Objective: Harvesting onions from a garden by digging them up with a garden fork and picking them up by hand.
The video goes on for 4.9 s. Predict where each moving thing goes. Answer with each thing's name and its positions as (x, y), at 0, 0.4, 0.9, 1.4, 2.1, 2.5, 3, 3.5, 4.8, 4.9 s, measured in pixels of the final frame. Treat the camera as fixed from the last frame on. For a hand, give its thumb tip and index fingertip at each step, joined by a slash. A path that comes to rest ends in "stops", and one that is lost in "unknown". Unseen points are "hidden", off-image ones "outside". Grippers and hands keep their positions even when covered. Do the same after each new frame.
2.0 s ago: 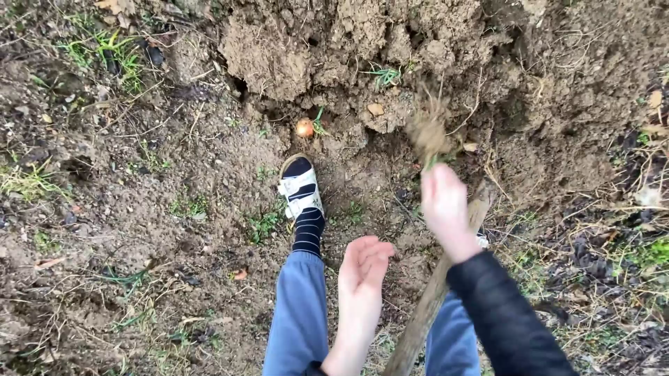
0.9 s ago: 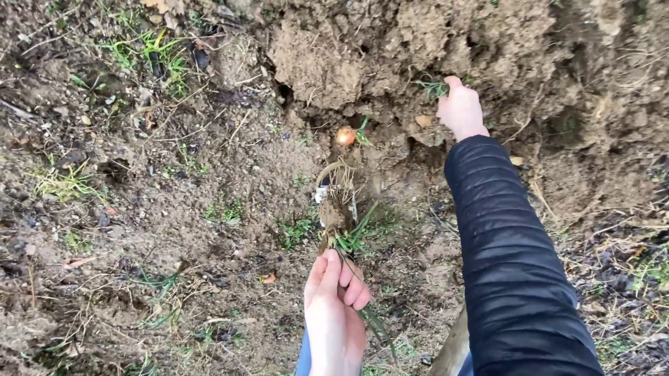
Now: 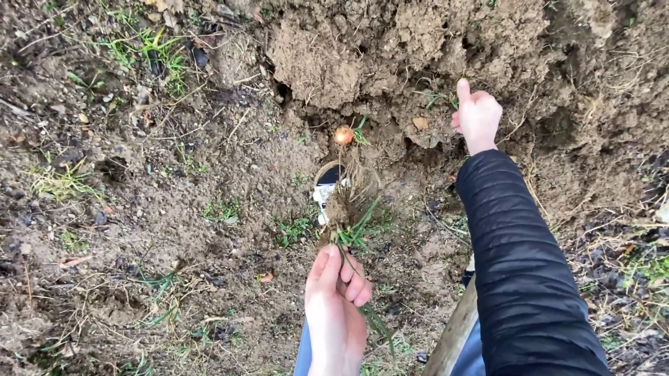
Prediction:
muddy onion with green leaves: (341, 210) (338, 209) (342, 214) (343, 210) (352, 210) (360, 213) (370, 215) (364, 213) (384, 219) (383, 219)
left hand: (337, 250)/(341, 265) (337, 251)/(342, 268) (342, 254)/(346, 261) (341, 250)/(345, 262) (351, 250)/(357, 262) (358, 252)/(363, 263) (368, 253)/(372, 269) (365, 252)/(368, 263) (382, 256)/(384, 276) (380, 257)/(381, 274)
right hand: (463, 81)/(457, 105) (453, 96)/(453, 110) (453, 110)/(460, 129) (472, 127)/(473, 129) (468, 130)/(468, 126) (453, 130)/(446, 145) (465, 138)/(462, 151) (442, 86)/(453, 108) (440, 116)/(453, 120) (443, 125)/(456, 129)

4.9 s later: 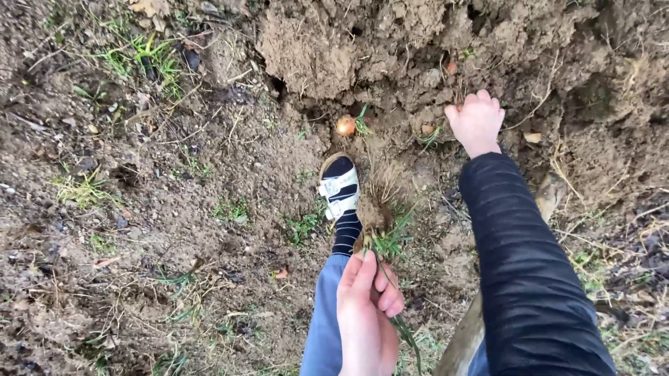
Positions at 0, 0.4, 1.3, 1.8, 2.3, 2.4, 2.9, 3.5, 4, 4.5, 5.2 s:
muddy onion with green leaves: (373, 214) (371, 215) (355, 227) (355, 230) (353, 231) (353, 230) (349, 232) (297, 220) (247, 234) (250, 239) (255, 241)
brown onion with long roots: hidden (475, 154) (365, 253) (362, 252) (361, 256) (360, 255) (353, 252) (302, 241) (244, 244) (235, 249) (239, 251)
small reddish onion: (452, 67) (452, 67) (452, 67) (455, 64) (458, 94) (458, 94) (480, 106) (297, 220) (230, 233) (221, 237) (226, 239)
left hand: (371, 254)/(372, 273) (373, 254)/(374, 270) (355, 237)/(355, 254) (348, 236)/(353, 252) (347, 240)/(355, 257) (346, 240)/(355, 255) (339, 241)/(358, 247) (283, 240)/(309, 239) (260, 244)/(259, 227) (265, 250)/(266, 244) (268, 252)/(268, 246)
right hand: (453, 106)/(469, 109) (472, 146)/(467, 150) (434, 121)/(435, 122) (460, 95)/(449, 63) (469, 103)/(474, 98) (476, 118)/(475, 113) (486, 121)/(471, 141) (313, 245)/(313, 253) (265, 278)/(272, 265) (365, 125)/(366, 123) (365, 110)/(363, 121)

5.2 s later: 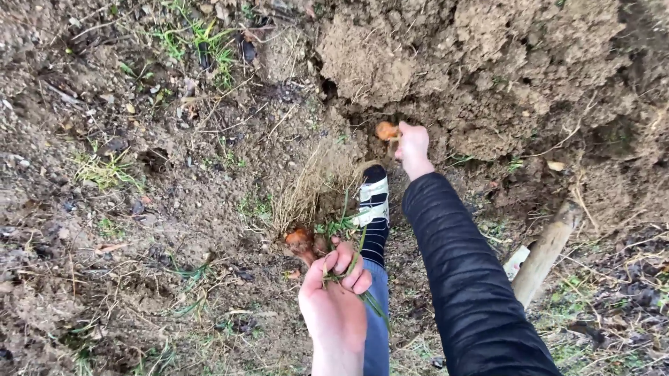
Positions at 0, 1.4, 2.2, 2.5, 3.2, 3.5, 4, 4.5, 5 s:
wooden-handled garden fork: (538, 263) (538, 263) (538, 263) (538, 263) (477, 335) (497, 355) outside (497, 333) (497, 333)
muddy onion with green leaves: (321, 243) (325, 244) (429, 246) (451, 249) (451, 293) outside outside (473, 321) (439, 282)
brown onion with long roots: (305, 252) (306, 251) (415, 245) (447, 243) (444, 288) outside outside (461, 323) (429, 288)
small reddish onion: (299, 239) (300, 240) (442, 247) (486, 258) (471, 302) outside outside (501, 344) (464, 284)
large golden-orange onion: (387, 131) (425, 133) (486, 261) (550, 280) (549, 333) outside outside (567, 338) (503, 273)
small soil-covered sprouting onion: hidden hidden hidden hidden hidden hidden (527, 176) (527, 176) (518, 163)
left hand: (334, 255)/(334, 250) (338, 256)/(341, 246) (451, 255)/(444, 234) (480, 265)/(472, 236) (475, 305)/(471, 278) outside outside (496, 331)/(485, 297) (453, 290)/(458, 276)
right hand: (401, 122)/(399, 132) (413, 142)/(419, 142) (486, 231)/(469, 196) (534, 258)/(520, 206) (489, 307)/(487, 307) (504, 327)/(508, 332) (534, 363)/(538, 374) (527, 242)/(549, 223) (521, 155)/(525, 153)

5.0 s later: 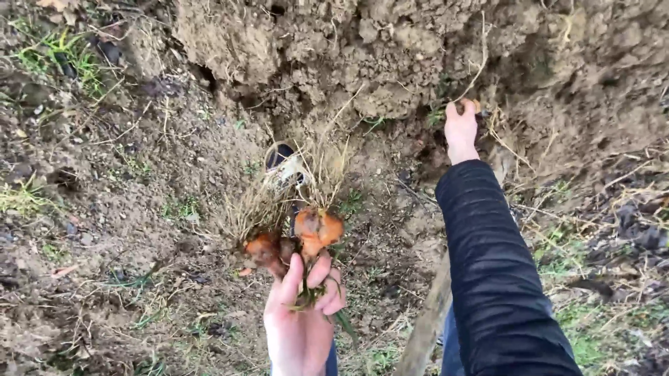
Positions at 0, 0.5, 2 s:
muddy onion with green leaves: (285, 251) (284, 241) (346, 284)
brown onion with long roots: (271, 259) (271, 245) (329, 288)
small reddish onion: (260, 247) (262, 234) (324, 280)
large golden-orange onion: (317, 228) (315, 215) (378, 275)
small soil-covered sprouting onion: (452, 113) (423, 147) (358, 269)
left hand: (299, 258)/(313, 241) (300, 242)/(309, 226) (346, 301)/(343, 275)
right hand: (452, 103)/(460, 100) (427, 157)/(435, 117) (469, 347)/(522, 305)

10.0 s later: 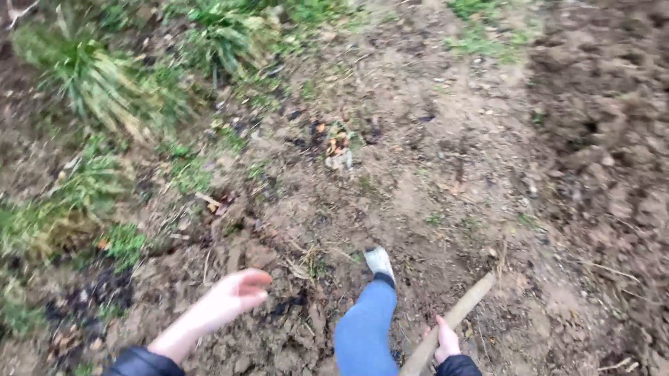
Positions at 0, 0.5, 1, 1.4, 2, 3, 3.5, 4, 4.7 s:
wooden-handled garden fork: (452, 319) (452, 367) outside outside (582, 365) (634, 288) (653, 278) (642, 282) (640, 304)
left hand: (264, 296)/(271, 280) (394, 350)/(396, 346) outside outside outside outside/(659, 300) outside outside/(656, 293) outside
right hand: (436, 314)/(438, 322) (456, 353)/(449, 359) outside outside/(528, 373) (558, 333)/(561, 338) (612, 281)/(616, 283) (623, 273)/(627, 274) (619, 275)/(628, 281) (621, 293)/(629, 309)

